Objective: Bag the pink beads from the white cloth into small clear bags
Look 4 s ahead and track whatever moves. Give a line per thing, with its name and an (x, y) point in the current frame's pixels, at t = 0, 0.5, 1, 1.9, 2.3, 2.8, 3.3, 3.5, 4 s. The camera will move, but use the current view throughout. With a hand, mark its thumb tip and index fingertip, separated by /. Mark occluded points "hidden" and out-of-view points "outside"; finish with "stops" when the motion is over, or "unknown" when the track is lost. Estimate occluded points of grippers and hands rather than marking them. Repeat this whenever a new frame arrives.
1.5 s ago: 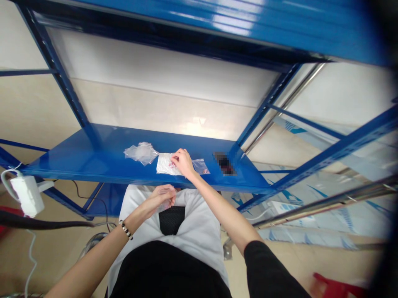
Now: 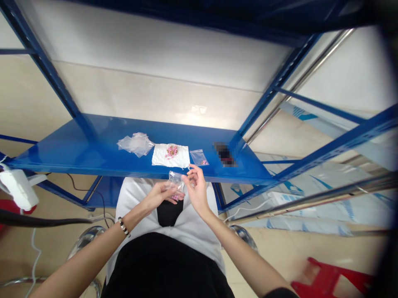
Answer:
small clear zip bag: (177, 186) (175, 185) (170, 187) (171, 187) (175, 193) (174, 195) (172, 193) (169, 190) (172, 192)
left hand: (178, 189)/(181, 189) (171, 179)/(177, 183) (168, 177)/(168, 181) (167, 177)/(168, 182) (173, 183)/(173, 187) (173, 184)/(172, 188) (170, 180)/(171, 184) (167, 179)/(167, 183) (170, 181)/(170, 185)
right hand: (185, 176)/(188, 167) (183, 178)/(186, 171) (179, 180)/(182, 175) (178, 180)/(176, 186) (175, 183)/(175, 190) stops

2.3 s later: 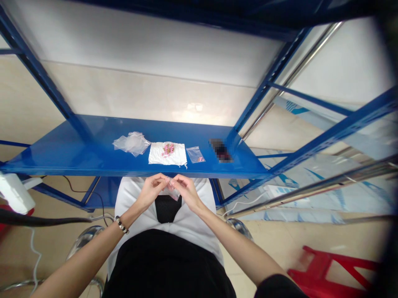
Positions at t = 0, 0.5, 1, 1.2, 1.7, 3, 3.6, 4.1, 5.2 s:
small clear zip bag: (172, 190) (171, 191) (168, 190) (166, 187) (168, 189) (170, 192) (169, 190) (169, 188) (186, 166)
right hand: (172, 180)/(172, 187) (172, 182)/(172, 188) (171, 180)/(172, 186) (173, 180)/(172, 186) (173, 180)/(174, 187) (172, 184)/(174, 190) (172, 182)/(173, 188) (175, 178)/(177, 186) (195, 158)/(193, 162)

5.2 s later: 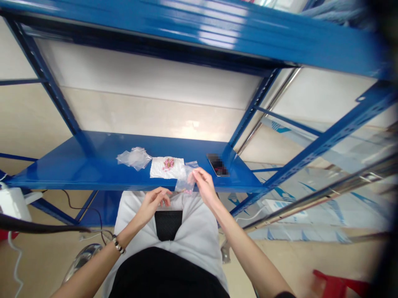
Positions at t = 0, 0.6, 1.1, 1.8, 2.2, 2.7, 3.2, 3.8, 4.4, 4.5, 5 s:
small clear zip bag: (185, 180) (195, 167) stops
small clear zip bag: hidden hidden hidden (139, 154) (135, 180) (167, 199) (168, 202) (164, 198) (160, 195) stops
left hand: (166, 190)/(172, 194) (167, 190)/(174, 195) (170, 199)/(175, 196) (171, 201)/(175, 197) (156, 180)/(169, 194) (176, 202)/(179, 203) (174, 202)/(176, 201) (167, 208)/(171, 207) (164, 192)/(163, 194) (167, 189)/(164, 190) (170, 189)/(170, 189)
right hand: (194, 172)/(192, 176) (196, 155)/(196, 153) (141, 153)/(142, 147) (140, 147)/(140, 147) (149, 173)/(148, 175) (176, 197)/(170, 196) (175, 202)/(166, 200) (170, 217)/(162, 216) (175, 200)/(166, 198) (179, 188)/(171, 184) (170, 177)/(166, 171)

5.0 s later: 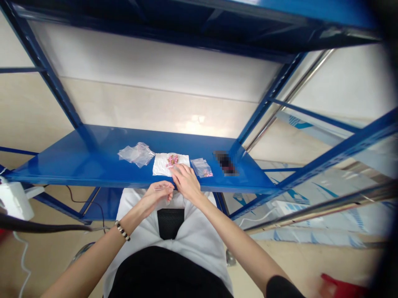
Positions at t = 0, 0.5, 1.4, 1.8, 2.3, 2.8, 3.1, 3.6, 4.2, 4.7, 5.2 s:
small clear zip bag: (162, 193) (165, 196) (165, 196) (166, 196) (164, 196) (161, 194) (160, 193) (161, 192) (170, 199) (174, 200) (163, 191)
left hand: (174, 189)/(174, 189) (178, 196)/(178, 195) (179, 196)/(179, 195) (179, 196)/(179, 195) (178, 196)/(176, 195) (177, 195)/(173, 194) (175, 192)/(170, 193) (175, 193)/(171, 193) (182, 203)/(179, 198) (184, 203)/(181, 199) (177, 193)/(171, 191)
right hand: (174, 176)/(170, 169) (176, 177)/(172, 169) (178, 176)/(173, 169) (181, 174)/(175, 170) (177, 167)/(175, 168) (163, 175)/(162, 174) (165, 176)/(163, 175) (174, 169)/(169, 167) (174, 171)/(169, 169) (171, 168)/(169, 169) (169, 169)/(169, 169)

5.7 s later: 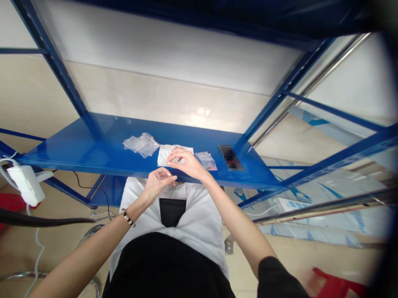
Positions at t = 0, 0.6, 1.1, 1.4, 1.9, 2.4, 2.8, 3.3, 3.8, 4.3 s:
small clear zip bag: (162, 175) (163, 176) (163, 177) (164, 188) (163, 187) (163, 185) (166, 184) stops
left hand: (177, 177)/(172, 177) (177, 177)/(171, 177) (177, 177)/(173, 178) (171, 173)/(171, 177) (170, 171)/(169, 176) (174, 176)/(172, 178) (179, 184)/(177, 185) stops
right hand: (169, 163)/(168, 164) (172, 157)/(173, 158) (168, 163)/(168, 164) (172, 165)/(170, 166) (174, 155)/(172, 156) (170, 154)/(170, 157) (170, 172)/(169, 175) (182, 155)/(180, 156) (171, 166)/(171, 167) (178, 155)/(176, 155)

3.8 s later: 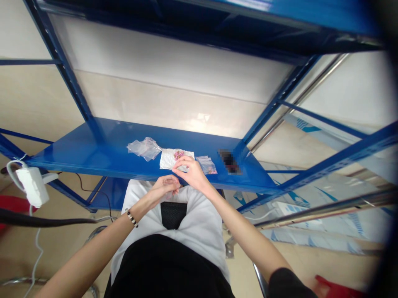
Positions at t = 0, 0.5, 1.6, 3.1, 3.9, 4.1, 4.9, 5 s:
small clear zip bag: (169, 185) (170, 186) (172, 189) (179, 189) stops
left hand: (182, 185)/(179, 185) (184, 185)/(180, 186) (184, 189)/(183, 187) (179, 178)/(179, 182) (177, 177)/(176, 182) (177, 177)/(177, 182) (180, 179)/(179, 184) (181, 180)/(180, 184)
right hand: (175, 169)/(174, 170) (180, 158)/(179, 158) (179, 181)/(177, 181) (191, 182)/(191, 176) (190, 181)/(188, 186) stops

